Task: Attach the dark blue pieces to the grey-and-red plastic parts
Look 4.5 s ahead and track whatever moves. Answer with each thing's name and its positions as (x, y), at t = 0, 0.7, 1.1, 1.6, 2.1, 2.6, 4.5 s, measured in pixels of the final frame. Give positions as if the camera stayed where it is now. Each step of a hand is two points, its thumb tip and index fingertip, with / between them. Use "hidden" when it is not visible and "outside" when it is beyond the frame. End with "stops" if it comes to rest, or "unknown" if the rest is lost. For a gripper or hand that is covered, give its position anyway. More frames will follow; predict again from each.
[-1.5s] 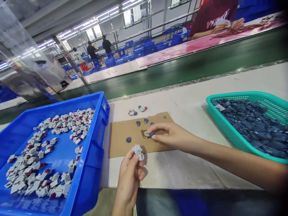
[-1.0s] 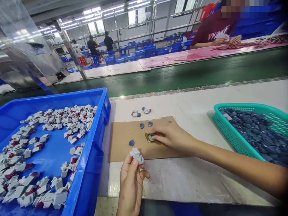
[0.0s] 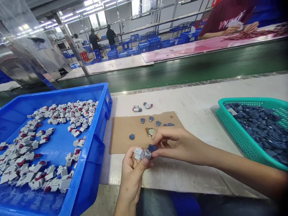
grey-and-red plastic part: (142, 154) (137, 153) (133, 152) (140, 155) (137, 156) (138, 155) hidden
dark blue plastic piece: (152, 148) (142, 147) (136, 147) (144, 149) (141, 151) (142, 150) (162, 158)
left hand: (148, 155)/(142, 149) (142, 154)/(140, 152) (135, 151)/(134, 144) (143, 156)/(141, 153) (140, 157)/(138, 150) (140, 155)/(139, 146) unknown
right hand: (154, 154)/(155, 147) (146, 162)/(139, 144) (136, 157)/(134, 141) (137, 156)/(131, 138) (134, 153)/(126, 138) (134, 157)/(128, 142) (150, 185)/(154, 154)

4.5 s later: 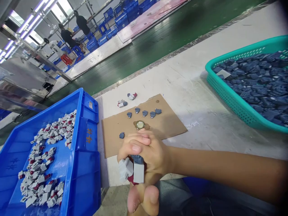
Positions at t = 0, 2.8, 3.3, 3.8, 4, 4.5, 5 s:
grey-and-red plastic part: hidden hidden (19, 173) (129, 165) (128, 165) (121, 157) (120, 143)
dark blue plastic piece: hidden hidden hidden (188, 115) (147, 123) (138, 123) (135, 125)

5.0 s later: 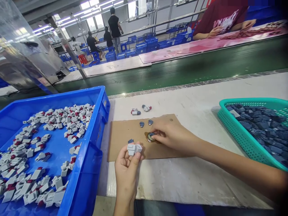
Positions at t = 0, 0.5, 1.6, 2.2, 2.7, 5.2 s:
grey-and-red plastic part: (134, 149) (132, 152) (136, 157) (134, 155) (137, 157) (153, 164)
dark blue plastic piece: (151, 135) (142, 146) (145, 149) (143, 148) (148, 151) (133, 137)
left hand: (140, 150)/(133, 142) (137, 154)/(131, 146) (143, 158)/(137, 151) (140, 157)/(135, 151) (144, 159)/(138, 151) (159, 166)/(153, 159)
right hand: (153, 136)/(152, 136) (142, 151)/(143, 146) (146, 153)/(148, 151) (143, 151)/(145, 146) (148, 153)/(150, 154) (287, 130)/outside

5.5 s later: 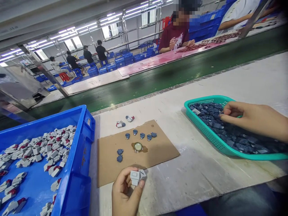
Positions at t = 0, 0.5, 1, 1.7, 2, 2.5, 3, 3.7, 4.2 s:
grey-and-red plastic part: (137, 177) (138, 177) (138, 177) (131, 175) (126, 173) (125, 175) (127, 176) (108, 175) (114, 178)
dark blue plastic piece: hidden hidden (168, 130) (136, 145) (132, 152) (131, 168) (131, 170) (110, 168) (116, 170)
right hand: (221, 114)/(229, 115) (215, 118)/(211, 120) (171, 132)/(168, 130) (141, 145)/(140, 148) (134, 154)/(132, 150) (136, 170)/(133, 168) (135, 170)/(131, 173) (109, 184)/(105, 163) (111, 178)/(106, 164)

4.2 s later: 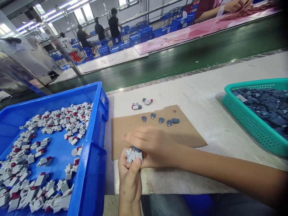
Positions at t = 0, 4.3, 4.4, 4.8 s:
grey-and-red plastic part: hidden (137, 146) (139, 145) (125, 147)
dark blue plastic piece: hidden hidden (213, 129) (191, 128)
left hand: (137, 156)/(137, 153) (142, 149)/(140, 141) (144, 149)/(141, 140) (127, 149)/(129, 142)

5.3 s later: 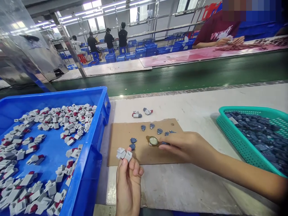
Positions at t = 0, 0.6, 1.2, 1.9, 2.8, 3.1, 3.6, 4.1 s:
grey-and-red plastic part: (124, 155) (125, 155) (131, 155) (139, 160) (141, 162) (144, 164) (132, 158) (130, 156)
dark blue plastic piece: (171, 139) (156, 136) (151, 142) (154, 144) (151, 159) (153, 162) (135, 150) (133, 150)
left hand: (124, 156)/(127, 149) (125, 156)/(128, 149) (132, 157)/(132, 150) (144, 161)/(140, 155) (149, 164)/(146, 158) (151, 167)/(148, 159) (134, 158)/(135, 149) (134, 156)/(134, 149)

